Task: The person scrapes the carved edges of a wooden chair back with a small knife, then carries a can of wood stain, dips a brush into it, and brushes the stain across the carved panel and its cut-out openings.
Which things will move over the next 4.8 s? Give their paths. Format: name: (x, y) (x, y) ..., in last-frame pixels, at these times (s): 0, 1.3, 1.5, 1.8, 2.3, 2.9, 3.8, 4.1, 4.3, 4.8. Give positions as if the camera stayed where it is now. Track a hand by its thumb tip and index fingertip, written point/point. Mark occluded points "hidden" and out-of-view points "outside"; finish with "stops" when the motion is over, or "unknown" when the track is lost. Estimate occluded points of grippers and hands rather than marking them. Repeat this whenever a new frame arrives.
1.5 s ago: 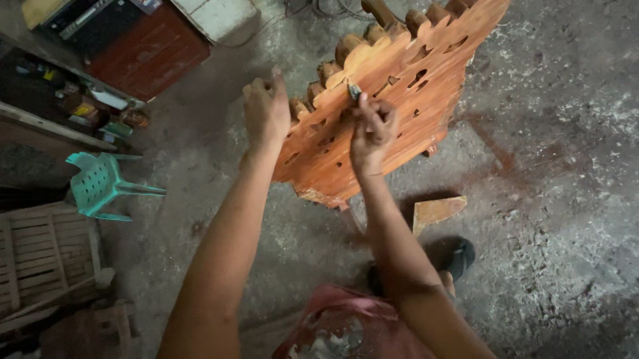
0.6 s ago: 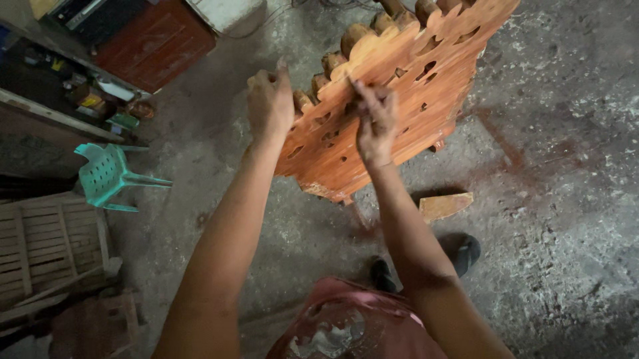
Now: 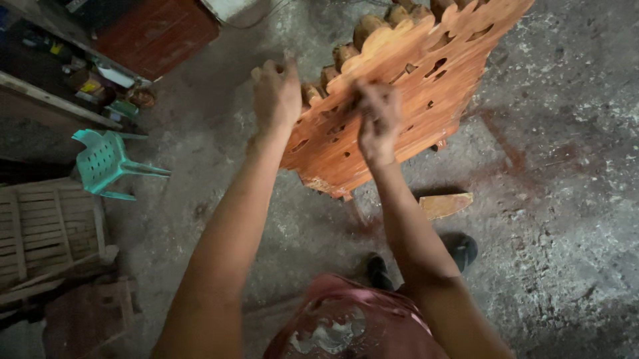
small knife with black handle: (360, 94) (324, 92) (314, 70) (276, 36) (281, 54) (295, 92) (282, 99) (287, 95) (290, 94) (278, 99)
left hand: (292, 47)/(284, 65) (226, 2)/(239, 32) (255, 49)/(241, 29) (256, 51)/(244, 36) (263, 80)/(255, 59) (283, 108)/(276, 93) (274, 122)/(264, 98) stops
right hand: (370, 89)/(363, 70) (334, 100)/(326, 93) (323, 75)/(317, 63) (283, 51)/(272, 35) (283, 63)/(269, 42) (292, 93)/(287, 81) (277, 101)/(279, 92) (283, 96)/(283, 90) (285, 97)/(286, 92) (275, 99)/(275, 88)

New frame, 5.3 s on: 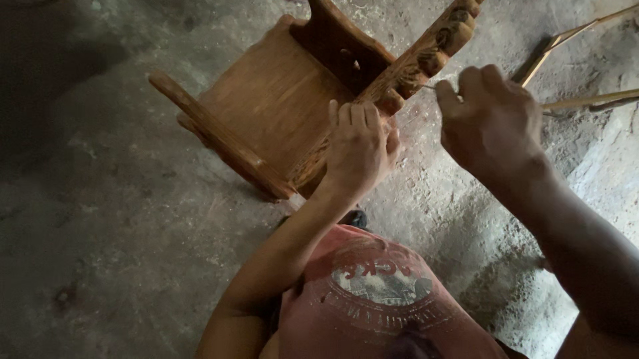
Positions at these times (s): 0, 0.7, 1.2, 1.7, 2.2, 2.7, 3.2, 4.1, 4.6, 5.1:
small knife with black handle: (461, 97) (463, 98) (465, 101) (458, 104) (456, 101) (461, 96) (449, 94) (477, 69) (477, 47) (496, 50)
left hand: (394, 131)/(366, 106) (388, 129)/(359, 104) (386, 126)/(360, 110) (381, 124)/(351, 98) (382, 125)/(352, 99) (382, 123)/(356, 103) (382, 123)/(354, 97) (382, 117)/(360, 101) (386, 118)/(369, 102) (390, 116)/(368, 94)
right hand: (460, 102)/(454, 95) (457, 102)/(445, 92) (454, 103)/(438, 94) (443, 105)/(433, 96) (450, 101)/(436, 93) (452, 95)/(438, 87) (446, 100)/(436, 90) (469, 68)/(446, 66) (454, 63)/(437, 54) (472, 89)/(453, 59)

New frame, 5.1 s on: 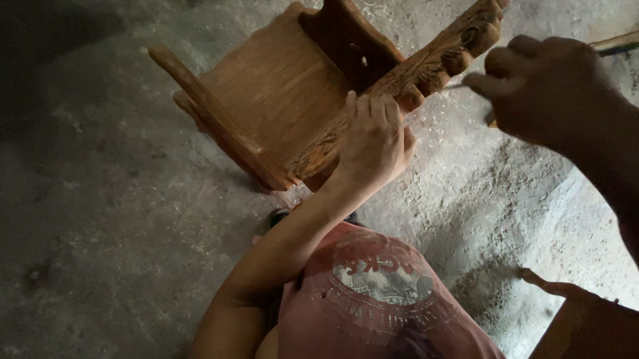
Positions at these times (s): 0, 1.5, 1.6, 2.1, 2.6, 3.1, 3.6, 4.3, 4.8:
small knife with black handle: (519, 72) (470, 102) (452, 120) (443, 145) (451, 136) (457, 122) (461, 118) (467, 108) (464, 104)
left hand: (407, 126)/(386, 102) (391, 131)/(373, 89) (386, 127)/(364, 78) (367, 152)/(349, 129) (365, 137)/(352, 137) (369, 140)/(352, 130) (373, 139)/(355, 128) (373, 131)/(355, 120) (371, 130)/(354, 118)
right hand: (490, 107)/(475, 75) (475, 102)/(463, 104) (458, 110)/(450, 118) (447, 147)/(445, 133) (446, 137)/(437, 121) (453, 124)/(443, 112) (463, 110)/(454, 105) (460, 107)/(445, 97) (459, 111)/(448, 102)

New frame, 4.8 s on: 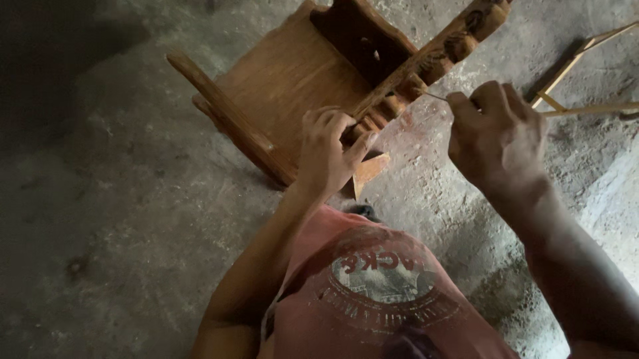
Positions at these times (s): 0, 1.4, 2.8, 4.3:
small knife with black handle: (469, 107) (432, 120) (436, 167) outside
left hand: (371, 137)/(353, 125) (342, 108)/(341, 130) (304, 119)/(306, 120) (443, 50)/(420, 51)
right hand: (464, 114)/(452, 106) (441, 122)/(433, 109) (434, 172)/(430, 155) outside

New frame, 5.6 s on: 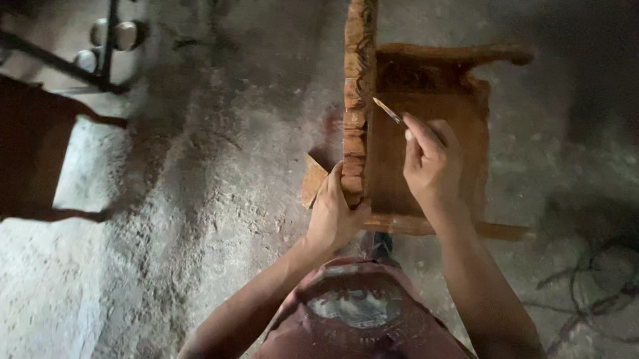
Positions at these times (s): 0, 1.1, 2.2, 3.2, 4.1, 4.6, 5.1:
small knife with black handle: (401, 123) (386, 108) (454, 187) (406, 175) (370, 221) (368, 284) (312, 330)
left hand: (365, 198)/(341, 158) (361, 201)/(333, 161) (346, 210)/(321, 178) (350, 224)/(332, 174) (251, 220)/(255, 213) (250, 238)/(244, 243) (210, 287)/(207, 286)
right hand: (411, 132)/(407, 117) (394, 117)/(378, 103) (461, 193)/(459, 183) (419, 184)/(410, 168) (372, 236)/(372, 228) (370, 295)/(369, 285) (311, 338)/(315, 329)

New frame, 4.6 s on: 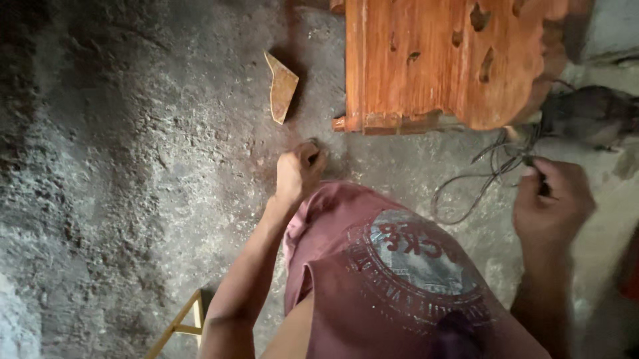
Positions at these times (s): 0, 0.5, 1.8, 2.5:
small knife with black handle: (531, 166) (410, 227) (464, 176) (472, 165)
left hand: (324, 152)/(313, 159) (285, 217)/(280, 217) (510, 131)/(526, 103) (494, 131)/(496, 89)
right hand: (535, 175)/(536, 166) (410, 234)/(414, 226) (466, 177)/(467, 167) (474, 164)/(476, 156)

